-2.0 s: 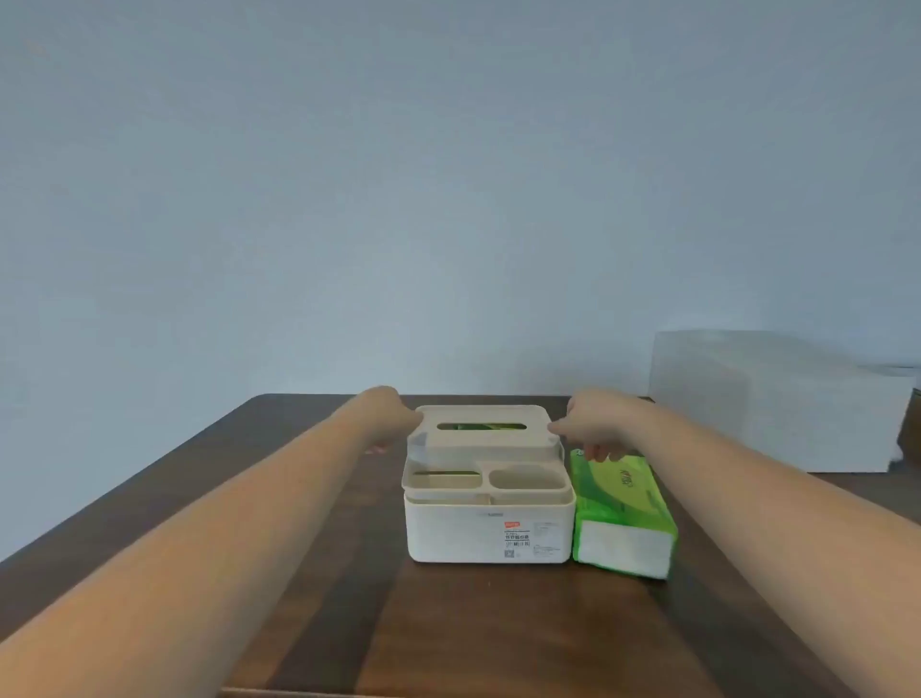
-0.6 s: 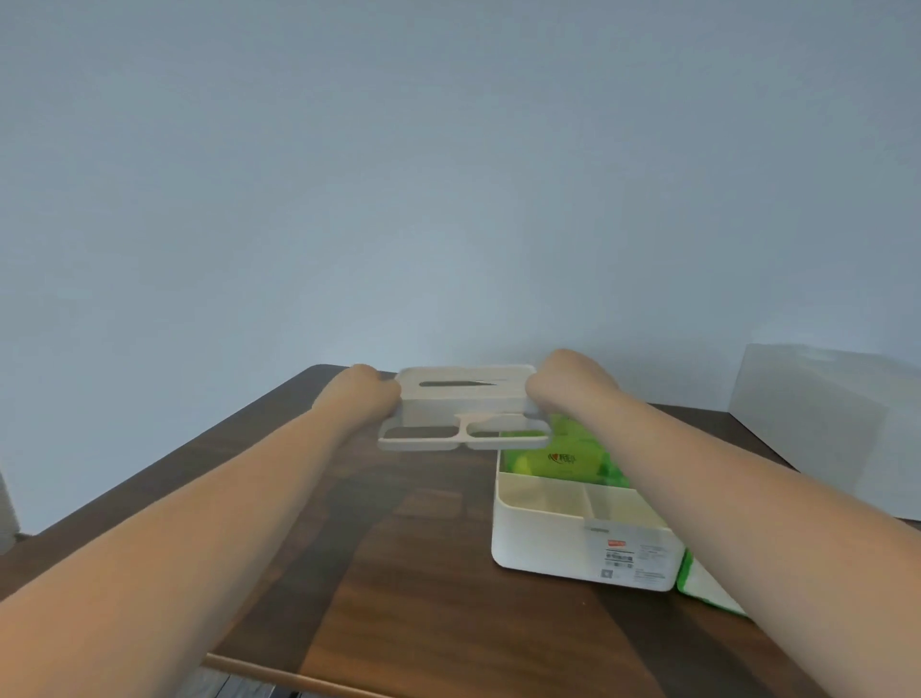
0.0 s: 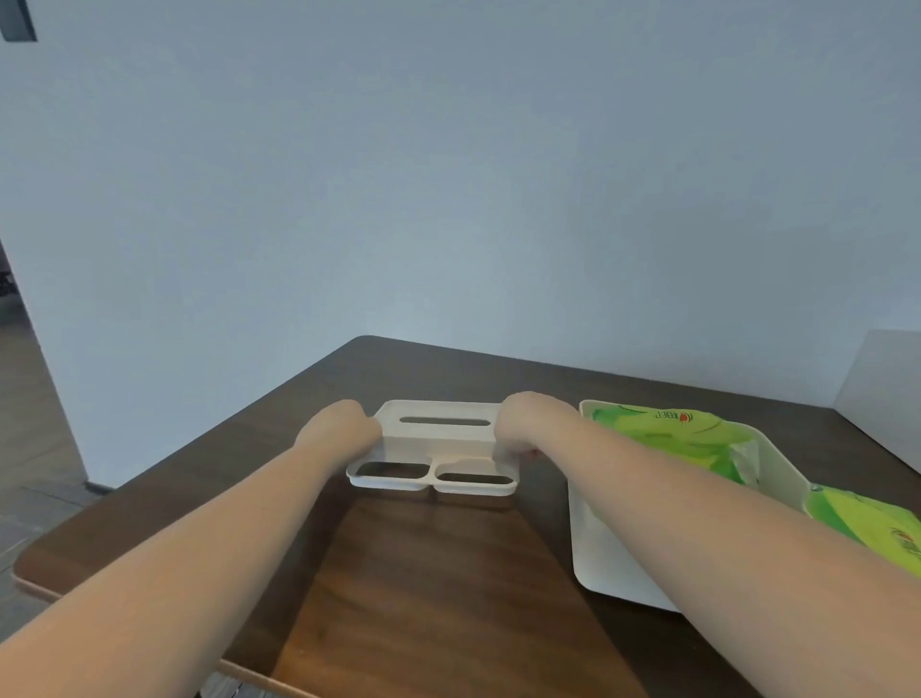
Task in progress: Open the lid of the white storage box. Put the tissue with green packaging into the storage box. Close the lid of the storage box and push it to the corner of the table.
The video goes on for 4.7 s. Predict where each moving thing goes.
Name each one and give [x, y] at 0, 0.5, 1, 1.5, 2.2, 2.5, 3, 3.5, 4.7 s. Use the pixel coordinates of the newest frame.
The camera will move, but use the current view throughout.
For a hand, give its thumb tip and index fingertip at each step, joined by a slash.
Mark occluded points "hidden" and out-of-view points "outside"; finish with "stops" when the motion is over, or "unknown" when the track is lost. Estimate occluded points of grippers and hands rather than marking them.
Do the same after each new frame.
white slotted storage box lid: [437, 446] [433, 453] [508, 487] [508, 487] [508, 487] [508, 487] [508, 487] [508, 487] [437, 453]
flattened green tissue pack: [671, 436] [671, 436] [671, 436] [704, 461] [684, 338] [626, 373] [593, 414] [580, 422] [580, 422]
full green tissue pack: [871, 525] [871, 525] [871, 525] [871, 525] [889, 596] [864, 464] [739, 409] [702, 451] [718, 457]
left hand: [354, 430]/[354, 439] [360, 400]/[359, 407] [545, 385]/[535, 369] [630, 450]/[626, 413] [572, 323]/[574, 328] [529, 359]/[537, 366] [544, 397]/[536, 392] [498, 408]/[502, 408] [394, 422]/[380, 406]
right hand: [503, 454]/[524, 453] [515, 439]/[519, 448] [636, 398]/[627, 403] [825, 496]/[827, 479] [792, 516]/[813, 472] [814, 423]/[846, 381] [695, 405]/[671, 321] [662, 474]/[603, 394] [491, 441]/[494, 446]

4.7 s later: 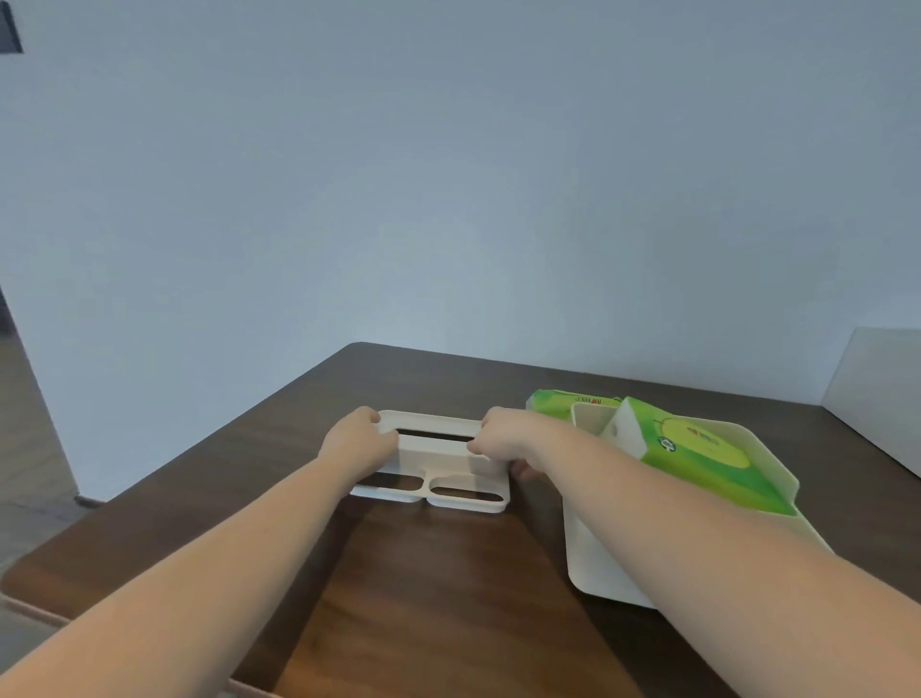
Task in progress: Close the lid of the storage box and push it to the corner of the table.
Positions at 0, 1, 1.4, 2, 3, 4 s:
white slotted storage box lid: [429, 459] [817, 472] [823, 499] [799, 491] [869, 549] outside
white storage box: [640, 535] [640, 535] [640, 535] [640, 535] [655, 543] [705, 540]
full green tissue pack: [698, 456] [698, 456] [698, 456] [698, 456] [696, 450] [748, 449]
left hand: [387, 430]/[374, 414] [569, 380]/[545, 365] [588, 407]/[578, 392] [564, 436]/[585, 434] [583, 482]/[596, 502] [621, 476]/[626, 508]
right hand: [484, 446]/[489, 451] [747, 425]/[758, 428] [775, 456]/[772, 471] [776, 472]/[782, 477] [809, 551]/[791, 568] [878, 563]/[869, 556]

